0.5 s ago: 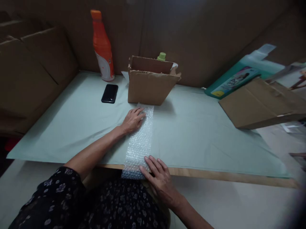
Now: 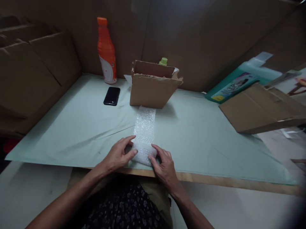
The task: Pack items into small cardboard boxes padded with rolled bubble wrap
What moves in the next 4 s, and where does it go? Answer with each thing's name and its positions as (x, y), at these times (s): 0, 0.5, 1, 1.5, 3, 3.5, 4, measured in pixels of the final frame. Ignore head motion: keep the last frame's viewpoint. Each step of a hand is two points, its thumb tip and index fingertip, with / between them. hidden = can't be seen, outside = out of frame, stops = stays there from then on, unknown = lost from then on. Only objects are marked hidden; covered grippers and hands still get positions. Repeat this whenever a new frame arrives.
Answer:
bubble wrap strip: (144, 137) (145, 135) (142, 138) (141, 142) (138, 145) (142, 151) (178, 95)
left hand: (134, 147)/(136, 136) (133, 149)/(136, 138) (133, 155)/(138, 149) (135, 159)/(140, 151) (132, 147)/(131, 136) (138, 153)/(137, 138) (140, 95)/(136, 83)
right hand: (150, 155)/(150, 146) (149, 163)/(146, 154) (152, 157)/(147, 151) (148, 159)/(143, 155) (146, 154)/(143, 146) (148, 155)/(140, 144) (177, 94)/(177, 96)

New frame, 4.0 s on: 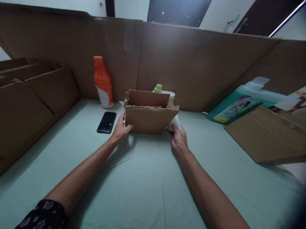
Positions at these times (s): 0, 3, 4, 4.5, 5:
bubble wrap strip: (175, 123) (127, 138) (106, 139) (76, 156) (40, 138)
small cardboard box with red packets: (149, 115) (149, 145) (133, 146) (95, 152) (55, 127)
left hand: (133, 124)/(129, 110) (121, 162)/(121, 150) (105, 168)/(102, 154) (74, 177)/(73, 165) (53, 158)/(31, 147)
right hand: (173, 121)/(174, 122) (139, 134)/(126, 131) (153, 167)/(158, 153) (120, 163)/(126, 149) (86, 127)/(89, 112)

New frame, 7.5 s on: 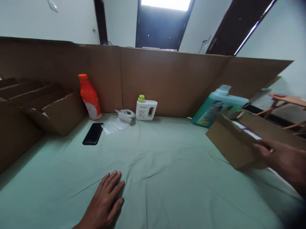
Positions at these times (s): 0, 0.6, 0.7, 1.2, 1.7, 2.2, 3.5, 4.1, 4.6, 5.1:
small cardboard box with white and purple packs: (246, 143) (145, 169) (142, 168) (140, 150) hidden hidden (138, 148) stops
bubble wrap strip: (114, 127) (114, 127) (114, 127) (114, 127) (116, 123) (89, 136) outside (123, 207) (125, 208) (127, 202)
left hand: (120, 197)/(125, 182) (116, 187)/(108, 163) (115, 185)/(111, 163) (104, 166)/(111, 152) (122, 115)/(120, 112) (67, 131)/(68, 138) outside (94, 219)/(97, 192) outside/(92, 196) (78, 201)/(84, 182)
right hand: (251, 141)/(255, 144) (197, 203)/(195, 174) (192, 196)/(194, 166) (155, 173)/(156, 167) unknown

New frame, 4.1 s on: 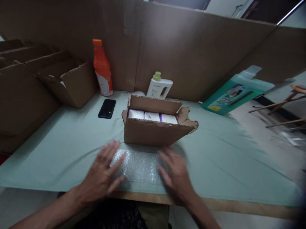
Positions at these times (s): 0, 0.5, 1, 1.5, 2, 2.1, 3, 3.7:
bubble wrap strip: (140, 167) (139, 169) (139, 168) (130, 178) (115, 169) (118, 168) (127, 164) (130, 165)
left hand: (122, 171)/(126, 152) (110, 178)/(115, 158) (104, 160)/(106, 148) (112, 166)/(118, 156) (105, 165)/(108, 147) (106, 163)/(109, 145) (111, 153)/(112, 143) (115, 164)/(117, 149)
right hand: (161, 165)/(158, 153) (170, 178)/(166, 164) (175, 168)/(177, 169) (153, 170)/(158, 150) (130, 165)/(128, 152) (129, 162)/(128, 149) (139, 152)/(138, 148) (151, 167)/(149, 160)

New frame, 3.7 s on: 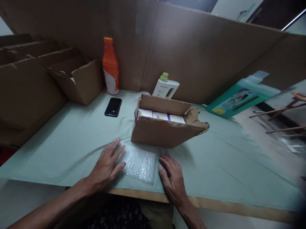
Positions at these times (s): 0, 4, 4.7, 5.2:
small cardboard box with white and purple packs: (164, 125) (48, 109) (43, 108) (39, 106)
bubble wrap strip: (138, 163) (34, 100) (28, 99) (24, 99)
left hand: (122, 162)/(125, 147) (59, 141)/(43, 134) unknown
right hand: (158, 167)/(156, 159) (77, 119)/(82, 107) (68, 177)/(66, 158) (91, 169)/(90, 162)

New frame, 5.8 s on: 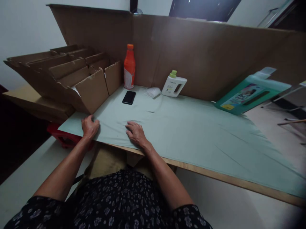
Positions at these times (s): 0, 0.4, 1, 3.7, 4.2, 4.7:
curled bubble wrap piece: (153, 92) (153, 92) (153, 92) hidden (155, 77) (155, 77)
left hand: (96, 120)/(95, 116) (96, 121)/(96, 118) (99, 119)/(97, 117) (107, 59)/(112, 59) unknown
right hand: (127, 131)/(124, 127) (136, 129)/(134, 123) (148, 131)/(146, 125) unknown

